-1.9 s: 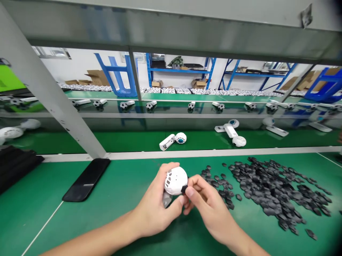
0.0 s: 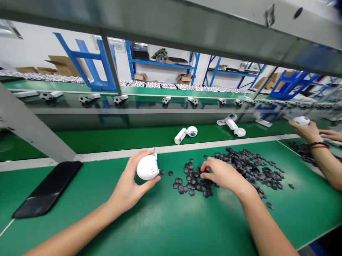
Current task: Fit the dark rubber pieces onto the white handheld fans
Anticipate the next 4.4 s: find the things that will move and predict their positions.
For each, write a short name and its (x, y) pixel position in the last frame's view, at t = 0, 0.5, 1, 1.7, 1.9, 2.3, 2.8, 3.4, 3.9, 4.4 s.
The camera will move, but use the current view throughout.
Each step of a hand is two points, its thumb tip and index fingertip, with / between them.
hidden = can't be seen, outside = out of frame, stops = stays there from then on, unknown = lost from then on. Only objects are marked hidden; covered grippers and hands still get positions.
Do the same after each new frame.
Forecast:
white handheld fan: (149, 166) (147, 172) (149, 173) (145, 172) (146, 173) (146, 172) (146, 172) (149, 165) (154, 168) (152, 168)
dark rubber piece: hidden (178, 171) (160, 186) hidden hidden hidden hidden hidden hidden hidden
left hand: (156, 176)/(150, 154) (159, 186)/(154, 164) (166, 197)/(156, 167) (155, 182)/(155, 168) (155, 183)/(154, 168) (156, 182)/(154, 167) (156, 182)/(153, 168) (159, 189)/(159, 172) (167, 199)/(166, 182) (158, 185)/(160, 183)
right hand: (203, 173)/(203, 173) (181, 173)/(180, 175) (158, 189)/(163, 193) (190, 167)/(188, 170) (198, 171)/(197, 173) (200, 172)/(197, 172) (198, 177)/(196, 177) (166, 185)/(168, 189) (160, 192)/(169, 198) (193, 177)/(194, 180)

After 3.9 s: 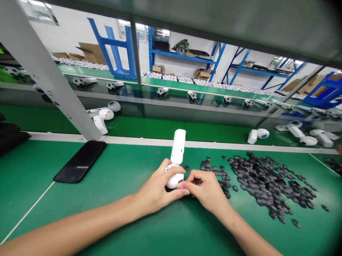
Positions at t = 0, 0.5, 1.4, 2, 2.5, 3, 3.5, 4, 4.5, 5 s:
white handheld fan: (176, 159) (177, 159) (174, 155) (187, 169) (184, 164) (155, 109) (164, 121) stops
white handheld fan: (103, 119) (103, 119) (103, 119) (103, 119) (103, 119) (103, 119) (103, 119) (219, 122) (204, 176) (182, 182)
left hand: (186, 192)/(185, 175) (178, 176)/(179, 175) (177, 176)/(168, 145) (178, 189)/(184, 175) (185, 186)/(184, 173) (137, 119)/(129, 119) (163, 120)/(151, 119) (180, 122)/(179, 122) (198, 170)/(188, 171) (190, 177)/(177, 153)
right hand: (178, 184)/(186, 191) (212, 175)/(212, 179) (210, 171)/(209, 173) (181, 184)/(181, 186) (181, 178)/(183, 186) (211, 170)/(208, 171) (220, 188)/(221, 186) (222, 182)/(222, 188) (208, 172)/(207, 176) (197, 173)/(188, 172)

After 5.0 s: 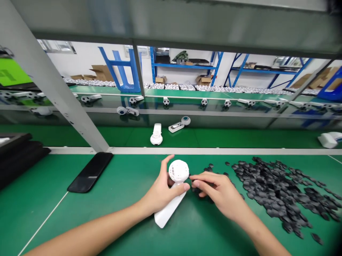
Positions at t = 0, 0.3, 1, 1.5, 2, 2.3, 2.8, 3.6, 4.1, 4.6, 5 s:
white handheld fan: (173, 191) (172, 195) (174, 200) (166, 203) (167, 201) (167, 201) (168, 202) (168, 202) (171, 200) (176, 188) (177, 191)
dark rubber piece: hidden hidden hidden hidden hidden hidden hidden hidden (198, 191) (191, 190) hidden
left hand: (189, 185)/(178, 161) (186, 179)/(182, 167) (193, 187)/(185, 172) (191, 184)/(186, 178) (190, 182)/(185, 174) (190, 183)/(185, 174) (191, 183)/(185, 174) (191, 184)/(185, 175) (193, 187)/(184, 168) (189, 203)/(191, 173) (198, 209)/(193, 179)
right hand: (196, 181)/(188, 180) (191, 185)/(188, 186) (189, 183)/(194, 191) (219, 182)/(217, 184) (218, 190)/(220, 195) (214, 188)/(216, 190) (217, 188)/(216, 190) (218, 190)/(218, 191) (201, 192)/(200, 192) (188, 196)/(194, 201) (187, 199)/(195, 206)

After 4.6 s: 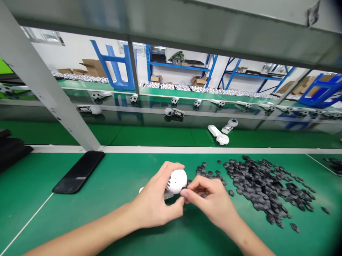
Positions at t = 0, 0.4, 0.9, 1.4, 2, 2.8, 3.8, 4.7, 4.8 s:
white handheld fan: (170, 186) (172, 189) (168, 186) (163, 179) (170, 170) (168, 170) (167, 168) (170, 166) (171, 166)
left hand: (182, 200)/(185, 171) (191, 206)/(187, 177) (183, 200)/(190, 185) (174, 189)/(173, 172) (176, 189)/(177, 168) (178, 191)/(175, 167) (176, 179)/(175, 167) (175, 190)/(182, 174) (177, 194)/(184, 176)
right hand: (181, 193)/(187, 198) (181, 196)/(189, 203) (215, 186)/(215, 188) (212, 190)/(217, 195) (184, 185)/(186, 190) (180, 185)/(181, 188) (208, 173)/(205, 174) (180, 189)/(183, 194) (179, 190)/(183, 195)

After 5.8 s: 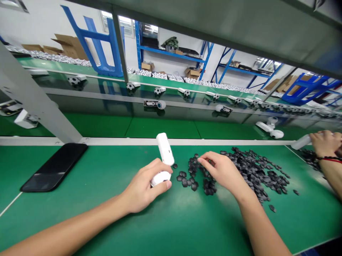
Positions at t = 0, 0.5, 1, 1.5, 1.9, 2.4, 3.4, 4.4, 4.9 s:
white handheld fan: (164, 161) (163, 161) (164, 160) (158, 156) (156, 153) (152, 165) (158, 116) (178, 113) (178, 113)
white handheld fan: (26, 119) (26, 119) (26, 119) (26, 119) (26, 119) (26, 119) (26, 119) (130, 119) (162, 133)
left hand: (170, 181)/(171, 177) (168, 181)/(171, 159) (166, 180)/(169, 162) (167, 178)/(168, 158) (167, 176)/(166, 154) (169, 185)/(169, 176) (157, 127)/(153, 125) (133, 115)/(131, 112) (155, 136)/(154, 127)
right hand: (200, 160)/(200, 164) (199, 166)/(200, 164) (201, 160)/(203, 165) (207, 162)/(205, 164) (205, 166)/(201, 168) (172, 177)/(174, 181) (204, 154)/(200, 157) (199, 171)/(198, 170) (199, 169)/(197, 171)

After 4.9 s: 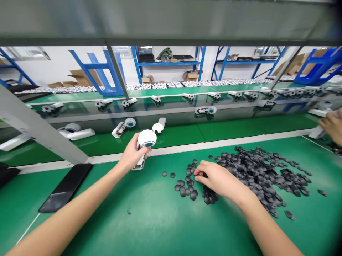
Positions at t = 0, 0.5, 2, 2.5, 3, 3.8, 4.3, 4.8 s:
white handheld fan: (144, 148) (144, 175) (148, 221) (147, 224) (129, 233) (139, 221) (150, 235) (130, 216)
left hand: (149, 148)/(148, 139) (155, 163)/(158, 166) (178, 200)/(177, 181) (177, 202)/(176, 179) (175, 202)/(174, 180) (184, 232)/(178, 191) (181, 245)/(187, 213) (147, 221)/(154, 203)
right hand: (197, 175)/(196, 178) (192, 166)/(190, 171) (206, 173)/(202, 174) (205, 187)/(210, 192) (205, 182)/(208, 186) (177, 220)/(181, 229) (224, 188)/(218, 184) (217, 185)/(217, 184)

